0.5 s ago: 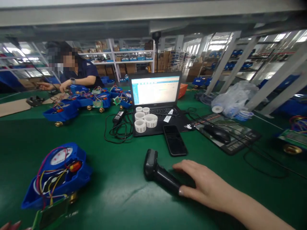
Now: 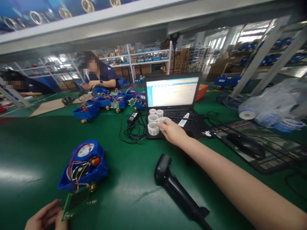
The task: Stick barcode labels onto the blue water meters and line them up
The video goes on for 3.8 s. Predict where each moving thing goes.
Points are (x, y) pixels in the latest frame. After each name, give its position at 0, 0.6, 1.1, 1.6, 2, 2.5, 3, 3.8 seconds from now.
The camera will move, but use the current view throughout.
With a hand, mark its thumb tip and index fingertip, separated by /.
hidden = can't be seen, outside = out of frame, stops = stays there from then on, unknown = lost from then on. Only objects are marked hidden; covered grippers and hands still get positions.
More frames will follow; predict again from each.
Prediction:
roll of barcode labels: (153, 128) (152, 171) outside outside outside outside outside outside
right hand: (164, 131)/(157, 129) (156, 192)/(156, 188) outside outside outside outside outside outside

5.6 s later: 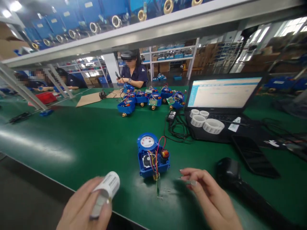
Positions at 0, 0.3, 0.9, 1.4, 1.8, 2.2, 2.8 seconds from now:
roll of barcode labels: (106, 190) (104, 183) (98, 182) stops
left hand: (106, 202)/(107, 186) (108, 176)/(103, 184) (147, 169)/(156, 175) (142, 151)/(139, 149) (143, 153)/(139, 149) (144, 153)/(140, 149) (144, 158)/(141, 155)
right hand: (192, 180)/(190, 185) (184, 179)/(181, 183) (210, 214)/(207, 213) (164, 177)/(162, 177) (164, 172)/(162, 173) (166, 170)/(163, 172) (158, 171)/(161, 174)

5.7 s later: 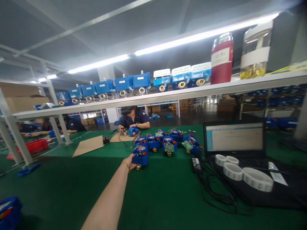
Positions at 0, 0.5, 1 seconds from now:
blue water meter with circuit board: hidden (146, 213) outside

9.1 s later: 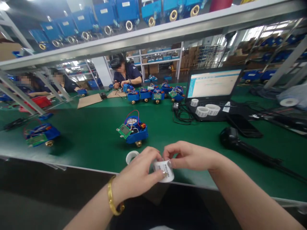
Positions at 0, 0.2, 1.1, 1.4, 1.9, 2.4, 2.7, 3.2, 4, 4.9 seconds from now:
roll of barcode labels: (164, 171) (155, 158) (158, 167) (161, 168) (160, 166) (160, 166) (160, 166) (158, 172) (161, 175) (159, 175)
left hand: (164, 173)/(165, 166) (156, 160)/(158, 159) (153, 172)/(155, 168) (153, 172)/(155, 171) (147, 169)/(147, 160) (146, 170)/(148, 163) (147, 171)/(148, 162) (157, 174)/(158, 169) (162, 181)/(161, 170) (158, 180)/(162, 174)
right hand: (167, 164)/(169, 166) (169, 154)/(168, 155) (170, 175)/(165, 171) (168, 174)/(167, 168) (174, 169)/(173, 167) (177, 169)/(174, 166) (176, 170)/(174, 167) (172, 176)/(169, 173) (175, 170)/(175, 167) (176, 175)/(171, 174)

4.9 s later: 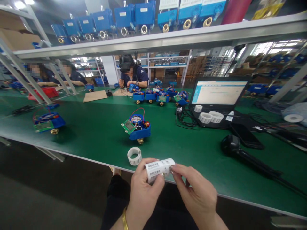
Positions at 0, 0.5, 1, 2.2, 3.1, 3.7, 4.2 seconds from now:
roll of barcode labels: (160, 169) (159, 169) (157, 164) (116, 175) (116, 177) (121, 173) (137, 158)
left hand: (158, 174)/(162, 169) (158, 175)/(161, 163) (156, 170)/(159, 162) (121, 178)/(115, 170) (121, 180)/(117, 174) (124, 174)/(122, 168) (139, 160)/(137, 155)
right hand: (176, 171)/(171, 169) (171, 170)/(171, 175) (181, 156)/(182, 161) (145, 133)/(144, 134) (145, 133)/(143, 133) (139, 134)/(147, 125) (154, 138)/(151, 138)

